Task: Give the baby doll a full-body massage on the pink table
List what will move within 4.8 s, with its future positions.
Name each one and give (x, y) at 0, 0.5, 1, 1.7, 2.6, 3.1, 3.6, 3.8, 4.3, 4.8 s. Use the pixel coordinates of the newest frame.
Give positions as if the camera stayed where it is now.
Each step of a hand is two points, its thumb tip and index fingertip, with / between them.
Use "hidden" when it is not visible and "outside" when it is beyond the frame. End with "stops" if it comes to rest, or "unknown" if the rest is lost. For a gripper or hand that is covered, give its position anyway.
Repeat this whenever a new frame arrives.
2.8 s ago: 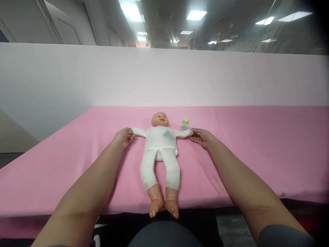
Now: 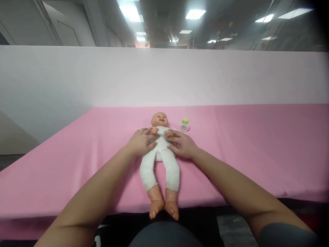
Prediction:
left hand: (157, 144)/(159, 135) (157, 143)/(158, 132) (134, 128)/(130, 126) (140, 129)/(138, 122) (154, 141)/(153, 147) (151, 139)/(153, 138) unknown
right hand: (169, 146)/(165, 138) (170, 144)/(165, 139) (190, 129)/(191, 126) (187, 129)/(188, 123) (169, 145)/(167, 146) (173, 141)/(169, 142) (188, 129)/(189, 123) (191, 127)/(196, 122) (192, 130)/(199, 126) (191, 129)/(197, 125)

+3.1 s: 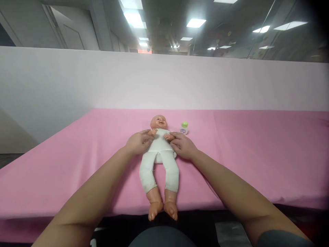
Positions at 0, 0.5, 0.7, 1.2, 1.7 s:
right hand: (172, 144)/(169, 144) (188, 132)/(189, 126) (190, 130)/(196, 126) (192, 133)/(198, 130) (190, 132)/(197, 128)

